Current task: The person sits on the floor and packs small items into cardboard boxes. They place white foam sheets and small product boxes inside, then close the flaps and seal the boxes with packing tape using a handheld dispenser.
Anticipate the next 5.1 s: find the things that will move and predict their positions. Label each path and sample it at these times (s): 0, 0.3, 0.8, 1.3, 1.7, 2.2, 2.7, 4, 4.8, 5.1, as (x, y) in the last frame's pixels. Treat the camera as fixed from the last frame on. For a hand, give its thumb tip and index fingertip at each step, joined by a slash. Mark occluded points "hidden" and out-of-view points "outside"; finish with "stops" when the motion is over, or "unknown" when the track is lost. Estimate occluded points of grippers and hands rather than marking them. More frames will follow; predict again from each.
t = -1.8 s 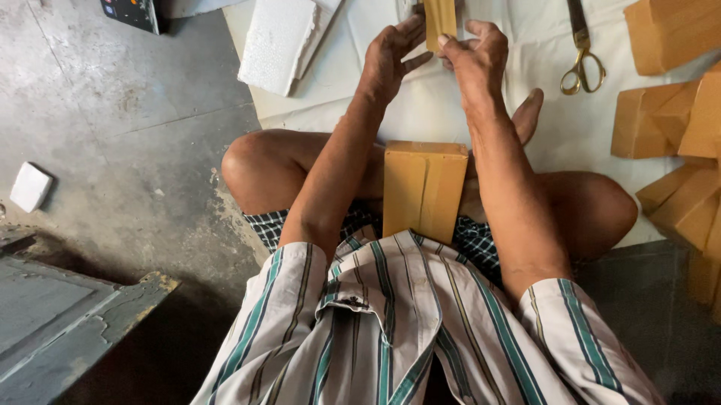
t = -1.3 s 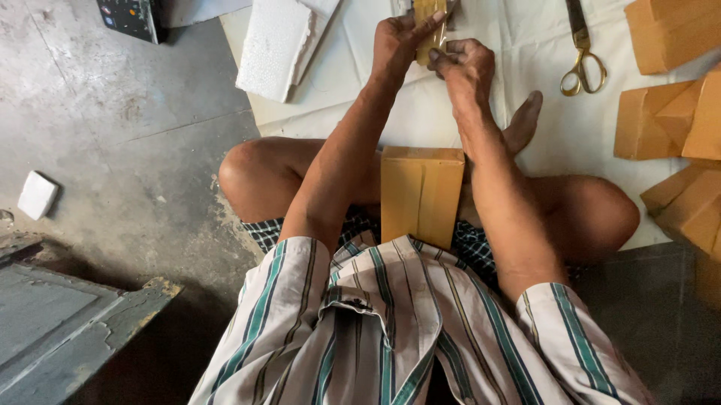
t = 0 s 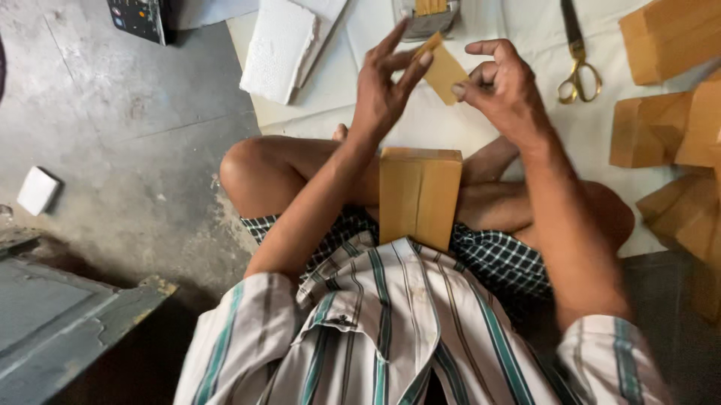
taped brown cardboard box: (418, 198) (418, 198) (426, 197) (426, 196) (429, 193) (431, 193) (426, 203) (447, 215) (428, 195) (413, 197)
strip of brown packing tape: (443, 70) (437, 147) (425, 149) (425, 140) (430, 143) (434, 160) (429, 179) hidden hidden hidden
left hand: (429, 58)/(423, 55) (412, 148)/(412, 127) (404, 157)/(401, 136) (409, 156)/(357, 131) (426, 163)/(395, 133) (413, 169)/(401, 156) (400, 177)/(389, 159) (451, 246)/(431, 200) (399, 148)/(400, 135) (454, 182)/(424, 154)
right hand: (456, 90)/(470, 51) (459, 150)/(458, 92) (442, 152)/(434, 105) (459, 136)/(528, 96) (435, 159)/(455, 144) (451, 172)/(461, 157) (449, 185)/(454, 183) (440, 200)/(458, 197) (490, 159)/(459, 157) (474, 161)/(452, 155)

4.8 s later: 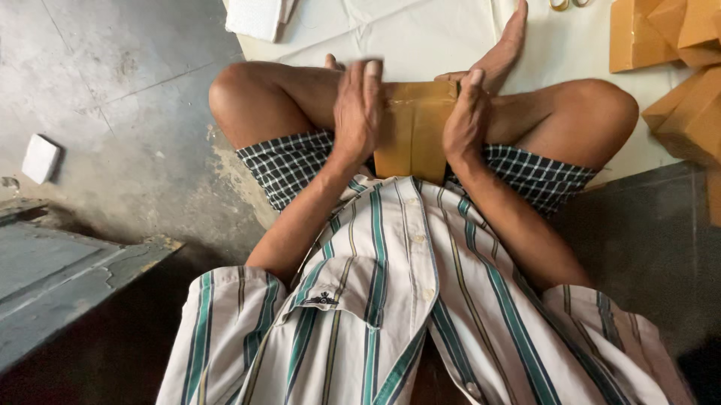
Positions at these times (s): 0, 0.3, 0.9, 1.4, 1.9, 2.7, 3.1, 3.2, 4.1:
taped brown cardboard box: (415, 128) (401, 135) (415, 99) (388, 112) (407, 106) (394, 89) (390, 87) (390, 87) (424, 77)
left hand: (371, 65)/(375, 59) (437, 105)/(406, 84) (324, 51)/(351, 66) (316, 67)/(328, 57) (324, 66)/(333, 61) (320, 71)/(328, 58) (322, 73)/(325, 55) (321, 73)/(326, 54) (338, 75)/(353, 75)
right hand: (475, 76)/(445, 83) (458, 81)/(438, 83) (521, 85)/(477, 75) (403, 197)/(419, 90) (432, 108)/(463, 56) (396, 141)/(434, 86) (400, 127)/(428, 82) (397, 128)/(427, 82) (410, 128)/(417, 105)

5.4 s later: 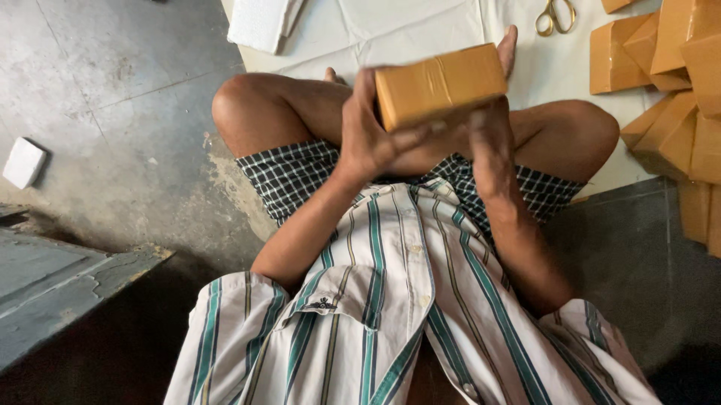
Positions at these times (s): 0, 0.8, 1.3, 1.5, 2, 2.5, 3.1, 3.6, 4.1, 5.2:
taped brown cardboard box: (439, 90) (428, 95) (431, 94) (452, 102) (409, 134) (413, 139) (408, 144) stops
strip of brown packing tape: hidden hidden hidden hidden hidden hidden hidden hidden outside (405, 16)
left hand: (435, 128)/(400, 77) (415, 127)/(419, 98) (416, 123)/(426, 99) (424, 129)/(412, 77) (403, 114)/(390, 72) (406, 113)/(389, 81) (328, 19)/(338, 6) outside outside outside
right hand: (477, 124)/(496, 58) (553, 110)/(479, 93) (571, 116)/(493, 96) (506, 144)/(497, 78) (429, 133)/(436, 108) (434, 107)/(455, 74) (492, 13)/(483, 15) unknown

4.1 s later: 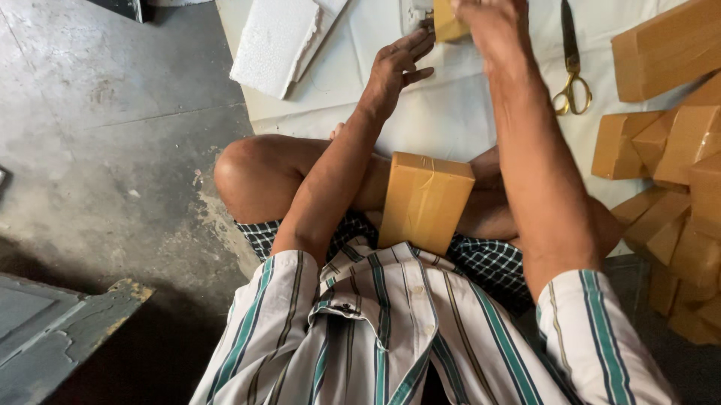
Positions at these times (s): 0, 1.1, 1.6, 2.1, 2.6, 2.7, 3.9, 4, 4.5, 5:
taped brown cardboard box: (425, 202) (425, 202) (425, 202) (422, 201) (426, 196) (426, 197) (436, 206) (437, 209) (445, 244) (441, 235)
strip of brown packing tape: (449, 19) (424, 84) (440, 160) (428, 156) (441, 144) (443, 148) (444, 185) (445, 189) hidden hidden
left hand: (409, 57)/(423, 30) (431, 52)/(424, 59) (414, 155)/(412, 141) (402, 157)/(401, 145) (425, 161)/(399, 134) (426, 162)/(400, 135) (444, 188)/(410, 157) (441, 189)/(411, 159) (451, 276)/(436, 203) (446, 273)/(431, 218)
right hand: outside (428, 93)/(438, 78) (456, 162)/(456, 116) (445, 159)/(446, 119) (452, 159)/(486, 96) (457, 159)/(500, 94) (458, 181)/(466, 172) (464, 188)/(474, 174) (472, 238)/(454, 217) (452, 251)/(452, 218)

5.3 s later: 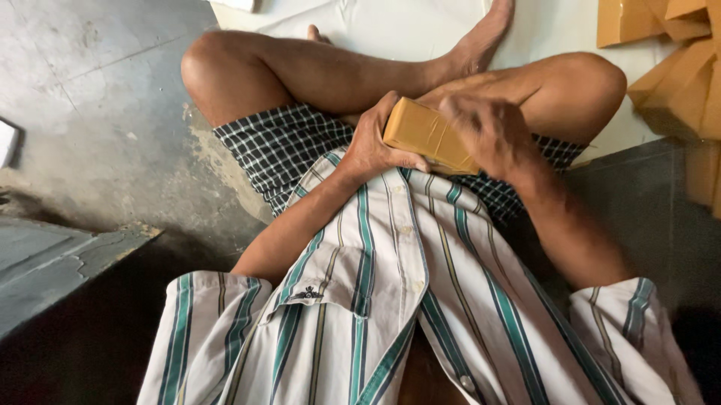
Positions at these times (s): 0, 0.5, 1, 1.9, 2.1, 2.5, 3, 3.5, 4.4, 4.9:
taped brown cardboard box: (434, 137) (431, 123) (399, 104) (409, 69) (415, 84) (409, 87) (409, 89) (411, 99) stops
left hand: (429, 171)/(409, 119) (411, 112)/(409, 74) (408, 42)/(406, 37) (342, 32)/outside (350, 25)/(367, 35) (355, 23)/(358, 8) (361, 29)/(359, 2) (360, 66)/(349, 65) (358, 54)/(358, 53) (350, 53)/(356, 67)
right hand: (435, 130)/(436, 112) (456, 103)/(446, 84) (455, 62)/(440, 49) (496, 38)/(482, 15) (497, 41)/(486, 25) (490, 34)/(465, 49) (488, 37)/(459, 48) (358, 64)/(378, 15) (471, 47)/(462, 50) (465, 48)/(460, 52)

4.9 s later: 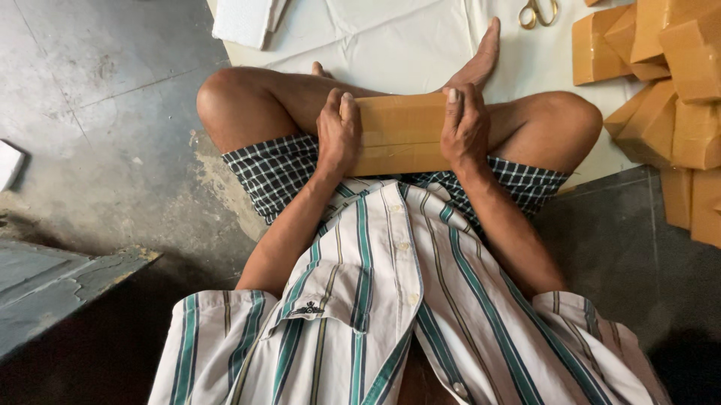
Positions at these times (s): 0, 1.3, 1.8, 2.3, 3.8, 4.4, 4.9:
white foam sheet: (243, 20) (243, 20) (243, 20) (243, 20) (243, 20) (232, 7) (224, 1)
left hand: (347, 93)/(352, 103) (389, 91)/(366, 95) (394, 98)/(372, 93) (393, 98)/(370, 93) (337, 23)/(337, 19) (272, 25)/outside outside
right hand: (453, 89)/(448, 92) outside unknown

